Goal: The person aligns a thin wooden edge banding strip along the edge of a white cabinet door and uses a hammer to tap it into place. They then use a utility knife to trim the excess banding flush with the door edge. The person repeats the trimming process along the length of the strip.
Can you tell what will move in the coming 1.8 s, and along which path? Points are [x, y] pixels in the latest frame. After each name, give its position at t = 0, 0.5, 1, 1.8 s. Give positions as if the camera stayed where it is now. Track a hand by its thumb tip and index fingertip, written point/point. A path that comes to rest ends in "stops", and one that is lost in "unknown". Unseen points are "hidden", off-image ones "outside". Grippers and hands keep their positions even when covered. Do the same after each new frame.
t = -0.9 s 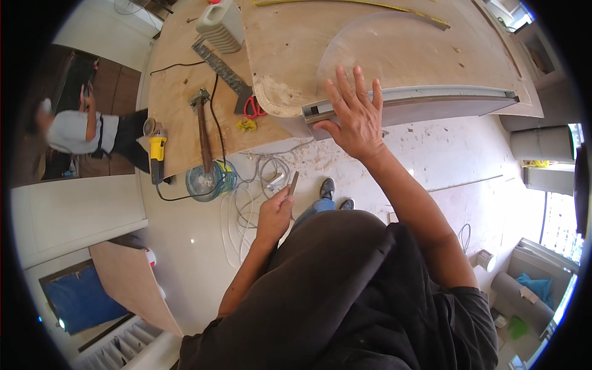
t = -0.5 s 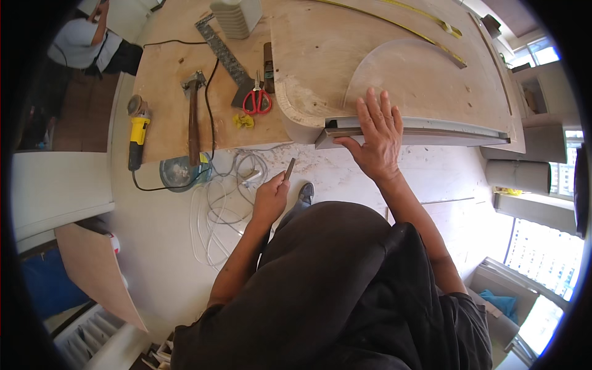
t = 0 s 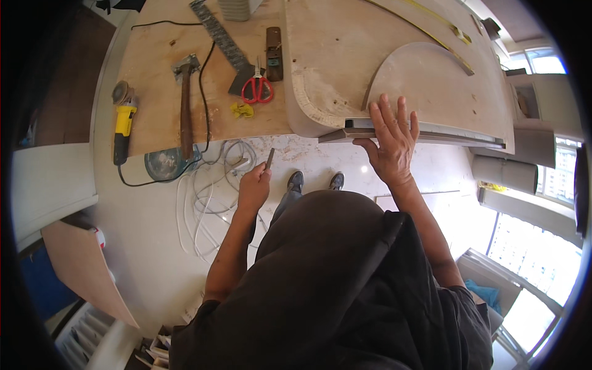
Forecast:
slim metal utility knife: [269, 160] [268, 167] [283, 165] hidden
left hand: [268, 171]/[266, 164] [266, 178]/[267, 180] [280, 177]/[279, 173] [443, 144]/[442, 133]
right hand: [358, 141]/[376, 103] [432, 140]/[398, 140] [425, 142]/[392, 132] [476, 147]/[482, 144]

